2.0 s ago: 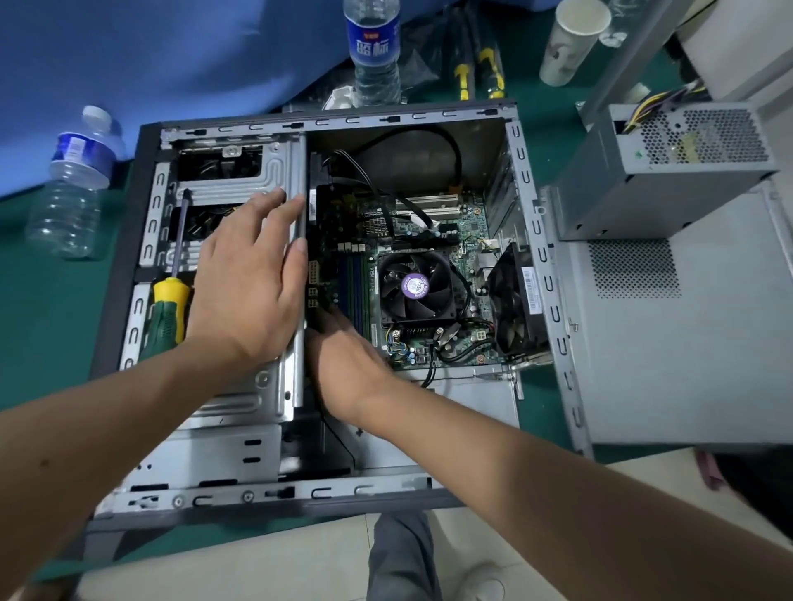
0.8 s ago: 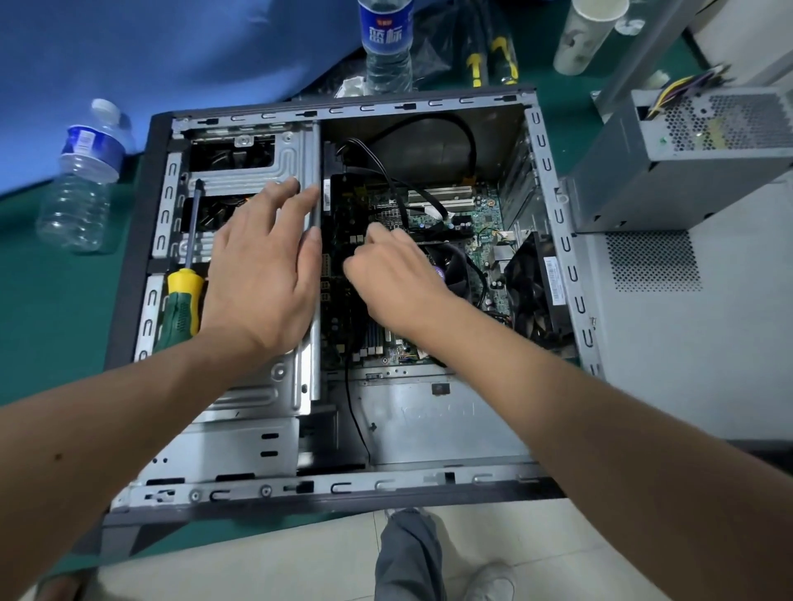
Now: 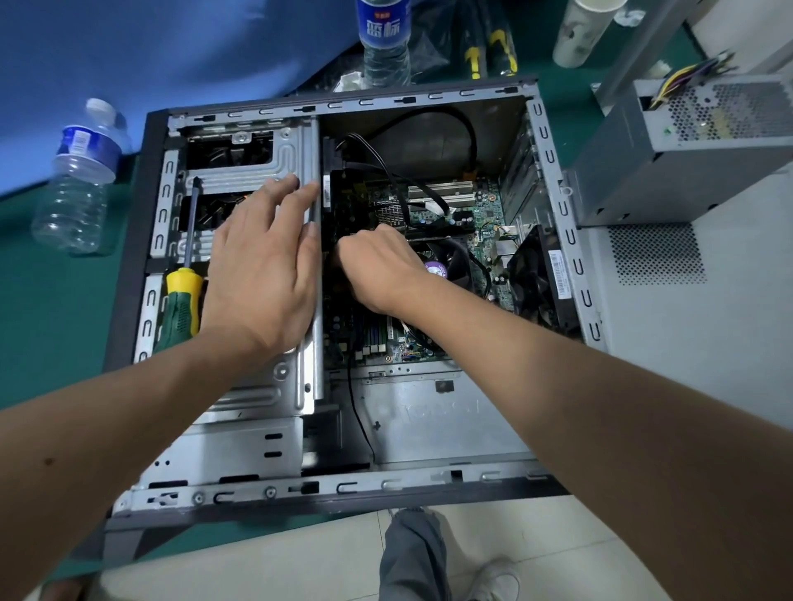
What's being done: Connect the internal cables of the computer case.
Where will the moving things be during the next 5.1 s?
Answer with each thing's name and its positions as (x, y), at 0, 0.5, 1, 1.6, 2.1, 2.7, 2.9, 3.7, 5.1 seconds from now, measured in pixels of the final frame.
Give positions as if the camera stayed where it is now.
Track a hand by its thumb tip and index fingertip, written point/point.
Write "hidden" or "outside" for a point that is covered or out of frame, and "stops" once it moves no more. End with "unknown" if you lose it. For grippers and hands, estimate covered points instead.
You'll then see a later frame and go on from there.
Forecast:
black internal cable: (343, 279) (339, 279) hidden hidden hidden (336, 263) (333, 264) (332, 271) (329, 282)
right hand: (362, 261)/(351, 272) (354, 267)/(339, 275) (325, 275)/(323, 279) (340, 277)/(333, 281) (341, 278)/(331, 279) (358, 269)/(348, 267) (355, 272)/(342, 269) (349, 273)/(338, 270) (335, 317)/(312, 300)

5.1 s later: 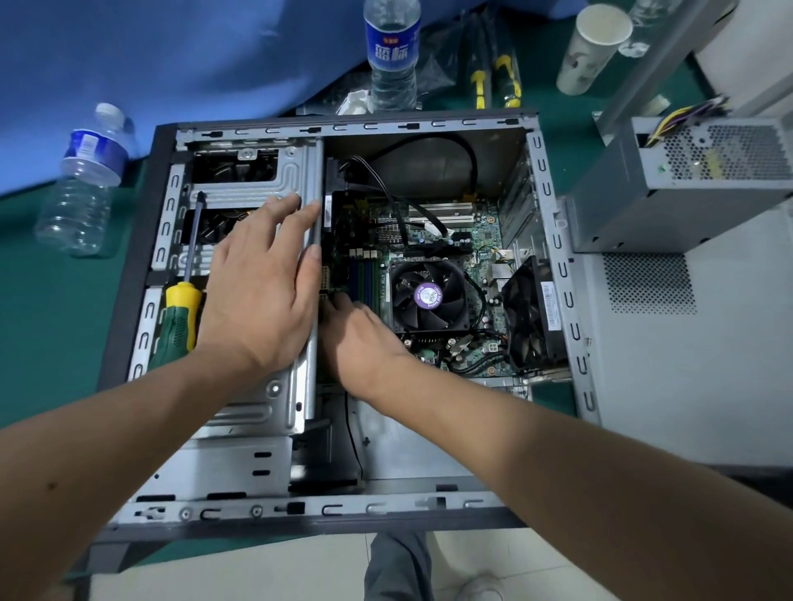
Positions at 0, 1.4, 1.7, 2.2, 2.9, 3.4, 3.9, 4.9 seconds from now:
black internal cable: (327, 297) (341, 280) (359, 316) stops
right hand: (331, 332)/(309, 314) (343, 308)/(336, 305) (423, 221)/(439, 246) (358, 317)/(372, 304) (484, 281)/(474, 257) (479, 264)/(467, 248) (488, 247)/(467, 251) (448, 324)/(436, 236)

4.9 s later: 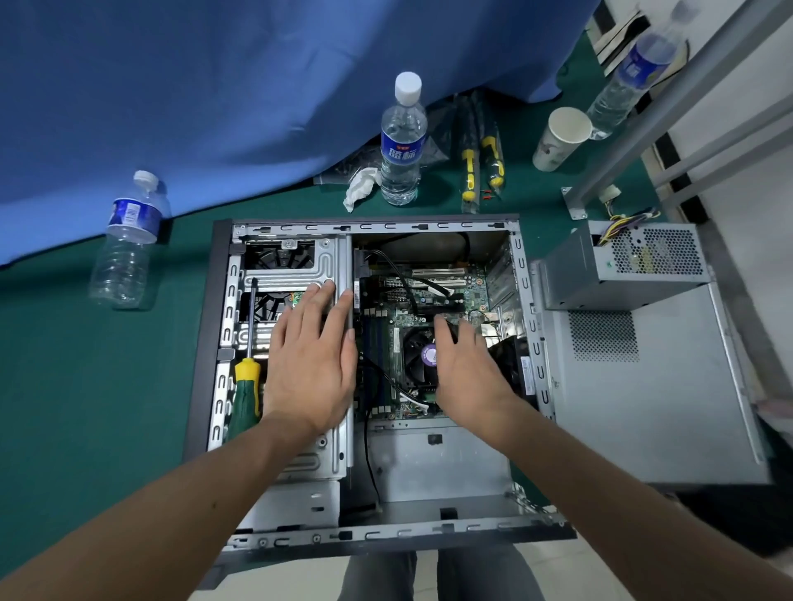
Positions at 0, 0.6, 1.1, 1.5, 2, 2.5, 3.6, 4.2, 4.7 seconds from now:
left hand: (345, 331)/(343, 295) (344, 329)/(341, 293) (345, 330)/(343, 292) (348, 332)/(343, 298) (345, 326)/(344, 290) (264, 397)/(252, 340) (345, 385)/(315, 329) (340, 380)/(323, 328) (335, 374)/(334, 266)
right hand: (449, 380)/(439, 308) (381, 272)/(388, 259) (360, 264)/(368, 280) (365, 269)/(374, 287) (482, 309)/(490, 256) (489, 350)/(519, 282) (497, 382)/(521, 308) stops

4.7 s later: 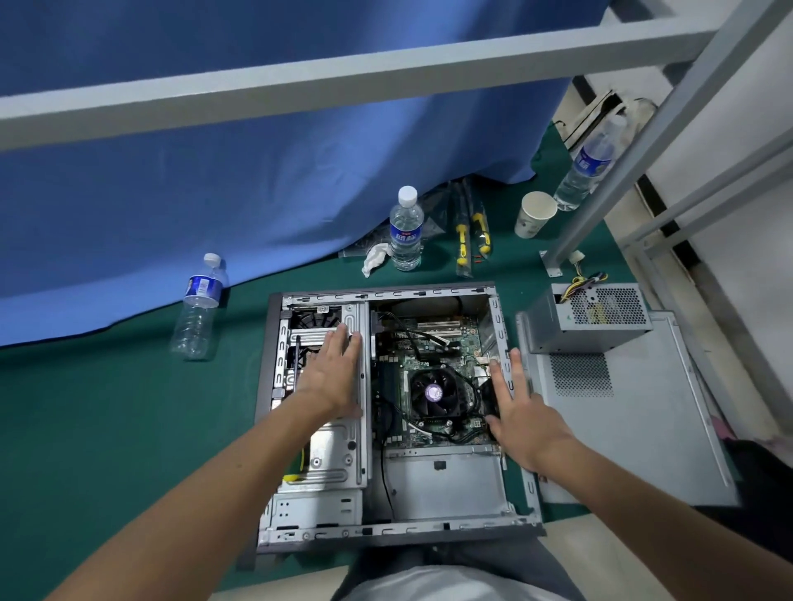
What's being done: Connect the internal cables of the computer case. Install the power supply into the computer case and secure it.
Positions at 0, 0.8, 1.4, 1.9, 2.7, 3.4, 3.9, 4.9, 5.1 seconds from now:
grey metal power supply with wires: (591, 318) (588, 318) (583, 322) (542, 257) (403, 190) (370, 198) (373, 222) (433, 308) (450, 335)
left hand: (357, 407)/(356, 325) (349, 398)/(356, 320) (352, 388)/(355, 319) (344, 387)/(358, 321) (369, 289)/(363, 240) (295, 291)/(227, 143) (363, 278)/(320, 121) (340, 284)/(345, 287) (367, 303)/(368, 294)
right hand: (483, 408)/(496, 355) (558, 334)/(557, 260) (570, 343)/(565, 286) (572, 296)/(604, 222) (479, 216)/(475, 135) (405, 247)/(470, 97) (401, 269)/(352, 133) (511, 368)/(474, 255) (522, 403)/(494, 277)

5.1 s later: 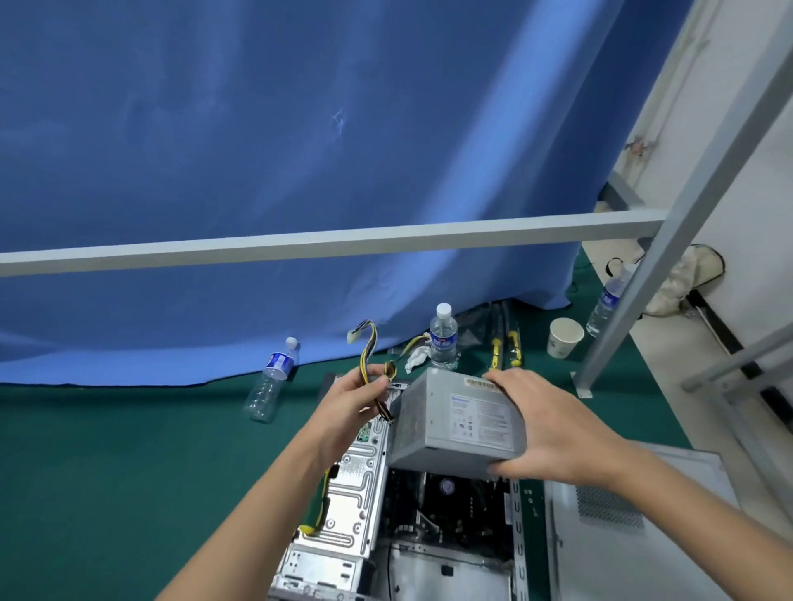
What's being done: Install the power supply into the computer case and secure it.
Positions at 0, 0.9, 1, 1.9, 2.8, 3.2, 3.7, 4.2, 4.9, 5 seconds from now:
grey metal power supply with wires: (456, 424) (456, 502) (454, 511) (444, 553) (442, 567) (440, 565) (441, 563) (442, 569) (448, 574) (454, 576)
left hand: (388, 381)/(390, 375) (408, 444)/(407, 454) (407, 454)/(406, 462) (407, 500)/(402, 503) (405, 514)/(400, 521) (407, 511)/(402, 515) (405, 512)/(405, 514) (405, 523)/(404, 524) (460, 582)/(418, 526) (465, 587)/(423, 528)
right hand: (487, 473)/(478, 373) (486, 554)/(479, 446) (484, 560)/(477, 451) outside/(442, 500) outside/(435, 511) outside/(436, 509) outside/(433, 510) (446, 581)/(438, 514) (514, 494)/(524, 510) (515, 481)/(521, 500)

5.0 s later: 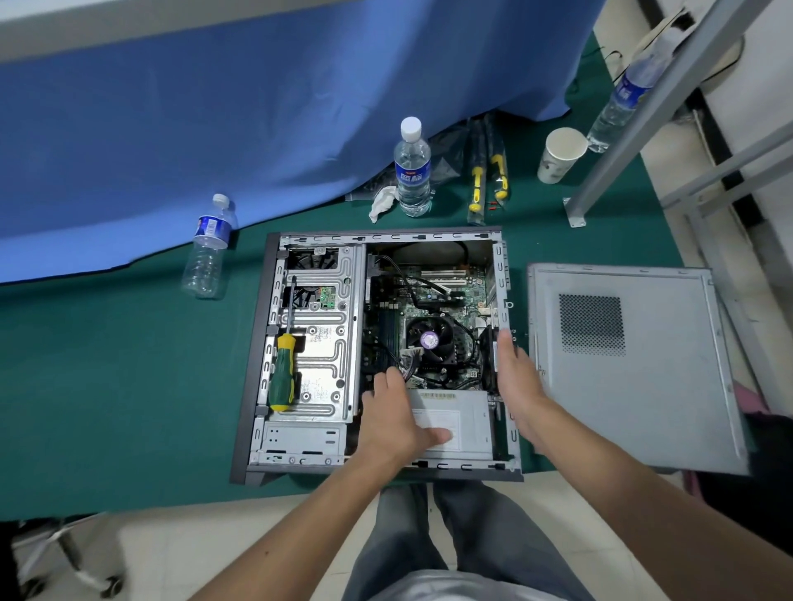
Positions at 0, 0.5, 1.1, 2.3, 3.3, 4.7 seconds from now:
grey metal power supply with wires: (442, 425) (458, 425) (456, 426) (447, 423) (433, 423) (422, 418)
left hand: (454, 432)/(407, 387) (466, 431)/(422, 389) (466, 431)/(410, 392) (442, 410)/(389, 377) (433, 411)/(389, 380) (420, 409)/(392, 385)
right hand: (505, 328)/(509, 343) (505, 331)/(511, 340) (502, 342)/(512, 352) (486, 382)/(508, 387) (468, 417)/(477, 399) (426, 412)/(449, 387)

